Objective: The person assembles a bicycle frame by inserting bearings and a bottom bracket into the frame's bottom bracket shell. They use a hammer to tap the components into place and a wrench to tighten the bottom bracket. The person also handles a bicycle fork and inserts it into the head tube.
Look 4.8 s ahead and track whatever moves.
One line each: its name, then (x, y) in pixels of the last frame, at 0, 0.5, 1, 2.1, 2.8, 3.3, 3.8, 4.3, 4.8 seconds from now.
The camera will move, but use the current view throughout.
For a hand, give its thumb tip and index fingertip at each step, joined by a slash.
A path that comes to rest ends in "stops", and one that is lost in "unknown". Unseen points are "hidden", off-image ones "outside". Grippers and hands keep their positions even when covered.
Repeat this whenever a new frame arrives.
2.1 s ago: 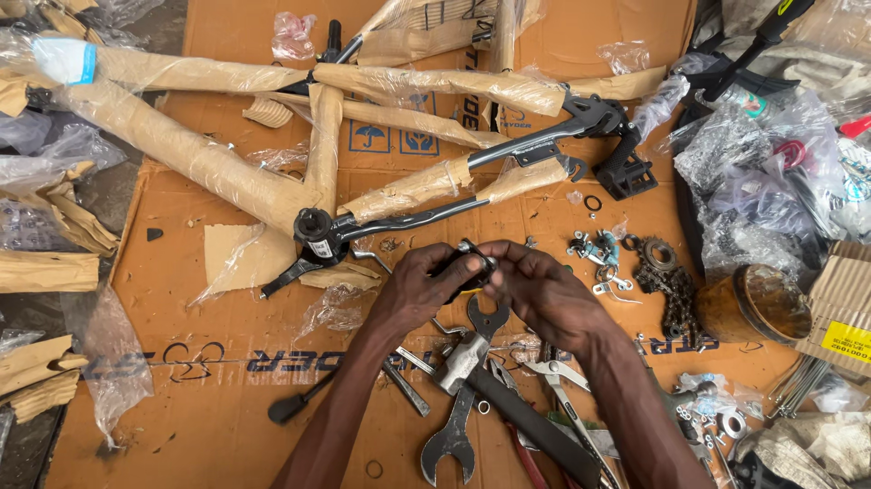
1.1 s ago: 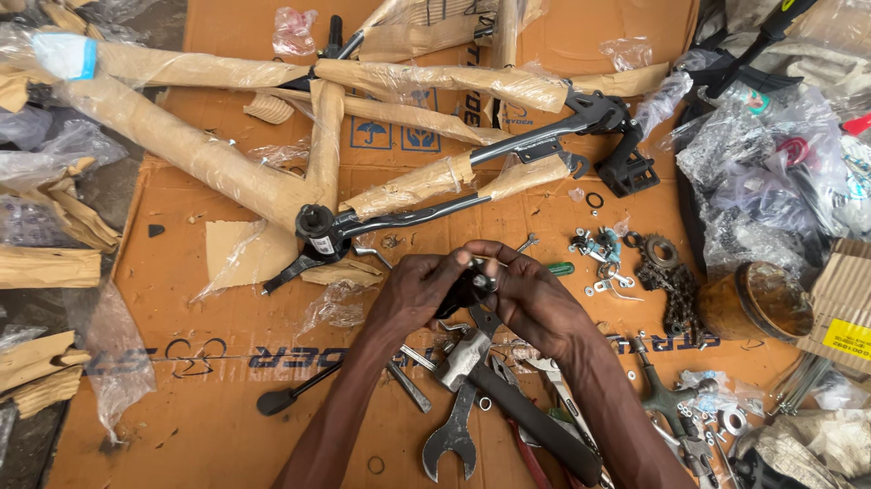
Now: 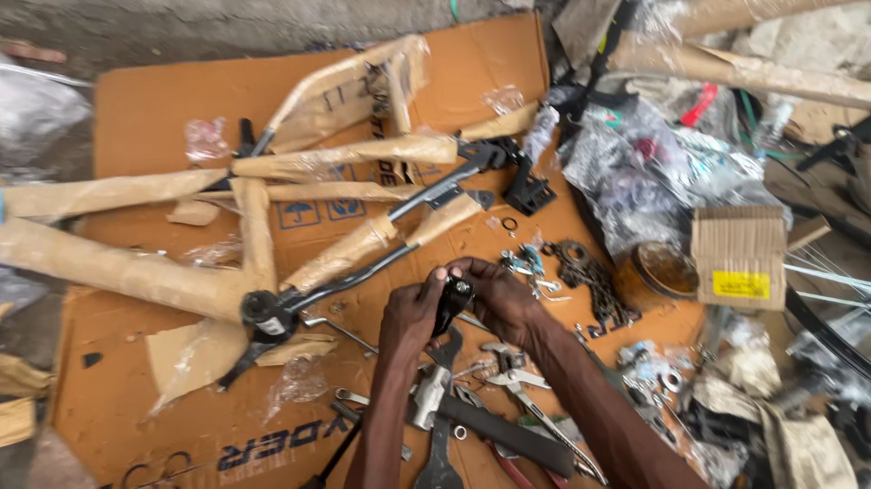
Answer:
black bicycle kickstand: (430, 340) (422, 372) (472, 340) (543, 295) (552, 286) (602, 251) (543, 288) (519, 293) (512, 292)
left hand: (442, 268)/(441, 314) (416, 271)/(426, 304) (439, 231)/(446, 264) (474, 209)/(480, 231) (462, 200)/(472, 218) (453, 194)/(462, 217) (437, 198)/(446, 212) (424, 199)/(392, 207) (419, 202)/(417, 206)
right hand: (458, 270)/(448, 272) (532, 317)/(526, 312) (486, 255)/(485, 238) (487, 201)/(490, 197) (486, 196)/(491, 193) (484, 186)/(482, 195) (524, 281)/(520, 282) (509, 318)/(498, 307) (499, 308)/(498, 304)

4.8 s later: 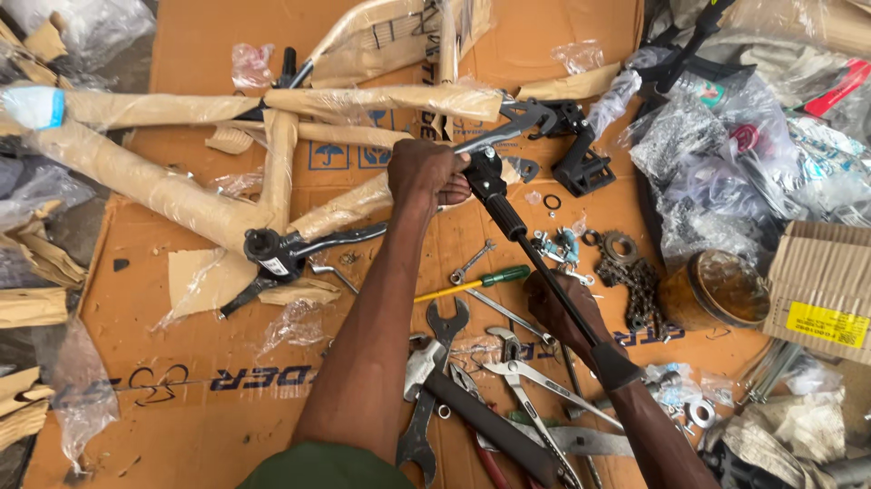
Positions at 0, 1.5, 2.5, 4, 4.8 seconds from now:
black bicycle kickstand: (547, 274) (563, 285) (559, 286) (552, 277) (546, 279)
left hand: (463, 158)/(460, 163) (461, 135)/(456, 130) (458, 155)/(447, 139) (459, 155)/(437, 141) (502, 177)/(479, 154)
right hand: (534, 288)/(534, 283) (474, 183)/(466, 175) (472, 183)/(463, 183) (571, 278)/(570, 280) (545, 311)/(545, 302)

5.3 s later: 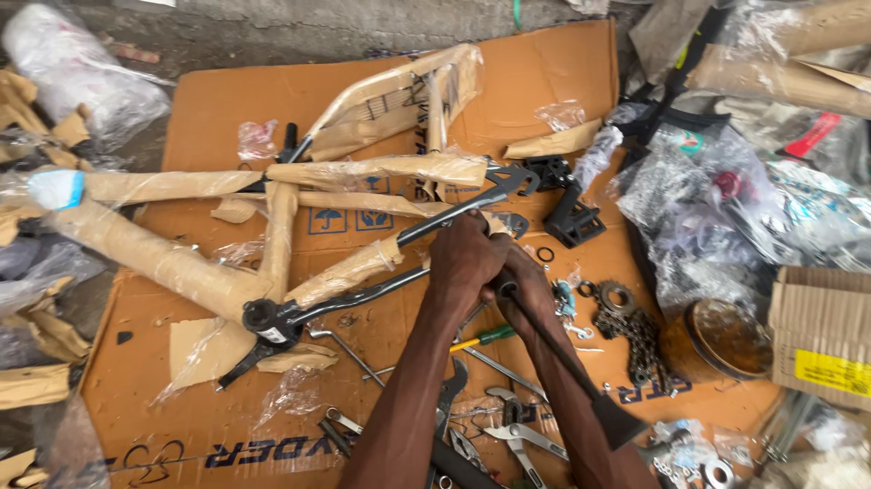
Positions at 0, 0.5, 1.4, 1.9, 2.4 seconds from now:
black bicycle kickstand: (547, 340) (548, 321) (556, 329) (561, 337) (565, 336)
right hand: (501, 255)/(490, 259) (482, 232)/(467, 229) (483, 224)/(468, 233) (495, 228)/(470, 229) (493, 226)/(474, 229)

